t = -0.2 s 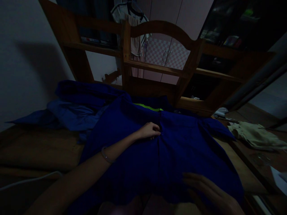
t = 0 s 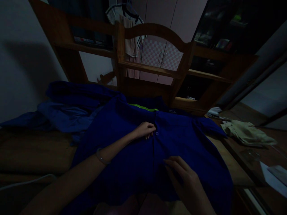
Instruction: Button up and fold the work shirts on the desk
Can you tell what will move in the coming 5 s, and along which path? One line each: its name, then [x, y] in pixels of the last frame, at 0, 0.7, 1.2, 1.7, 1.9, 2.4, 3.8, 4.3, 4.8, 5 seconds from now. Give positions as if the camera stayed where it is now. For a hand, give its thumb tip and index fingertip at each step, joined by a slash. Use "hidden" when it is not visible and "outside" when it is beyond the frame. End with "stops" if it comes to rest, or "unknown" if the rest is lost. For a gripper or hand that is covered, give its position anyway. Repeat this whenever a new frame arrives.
left hand: [157, 129]/[154, 134] [150, 165]/[154, 165] [153, 163]/[159, 161] [156, 163]/[159, 164] [160, 159]/[162, 160] [161, 159]/[162, 159] [161, 157]/[158, 156] [158, 157]/[156, 155] stops
right hand: [171, 169]/[164, 163] [167, 176]/[159, 170] [171, 174]/[165, 160] [172, 169]/[166, 162] [171, 169]/[167, 161] [168, 161]/[167, 161] [165, 164]/[161, 163] [165, 164]/[163, 163] [164, 166]/[162, 162] [164, 164]/[164, 160]

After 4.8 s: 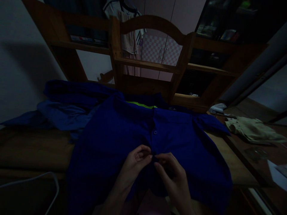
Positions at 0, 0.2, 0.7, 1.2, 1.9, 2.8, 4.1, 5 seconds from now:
left hand: [154, 156]/[151, 152] [153, 155]/[151, 152] [155, 156]/[153, 152] [156, 162]/[159, 148] [155, 165]/[160, 159] [156, 160]/[157, 156] [156, 159]/[157, 159] [130, 148]/[132, 143]
right hand: [159, 163]/[157, 160] [159, 162]/[159, 157] [161, 162]/[160, 160] [161, 158]/[161, 163] [163, 157]/[163, 161] [163, 161]/[162, 164] [164, 160]/[162, 165] [202, 142]/[201, 139]

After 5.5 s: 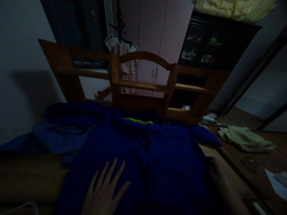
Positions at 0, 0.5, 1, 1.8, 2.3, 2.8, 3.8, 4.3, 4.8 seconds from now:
dark blue work shirt with neon stripes: [146, 164] [150, 156] [152, 155] [152, 152] stops
left hand: [125, 183]/[126, 164] [131, 147]/[129, 136] [149, 181]/[147, 159] [151, 172]/[155, 167] [159, 180]/[158, 177] [158, 180]/[164, 170] [160, 175]/[162, 169] [156, 176]/[159, 175] [155, 176]/[157, 174]
right hand: [210, 165]/[207, 158] [203, 139]/[201, 137] [190, 152]/[185, 146] [160, 186]/[155, 172] [170, 172]/[170, 157] [162, 175]/[165, 173] [175, 172]/[172, 171] [169, 175]/[163, 170] [168, 179]/[162, 175]

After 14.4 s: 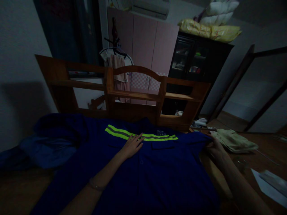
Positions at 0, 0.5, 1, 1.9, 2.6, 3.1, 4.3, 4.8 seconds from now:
dark blue work shirt with neon stripes: [141, 167] [141, 165] [139, 166] [140, 166] [141, 166] [139, 166] [135, 167] [139, 167]
left hand: [143, 144]/[146, 137] [142, 144]/[145, 137] [136, 131]/[139, 130] [117, 130]/[115, 124] [117, 132]/[109, 132] [116, 135]/[110, 134] unknown

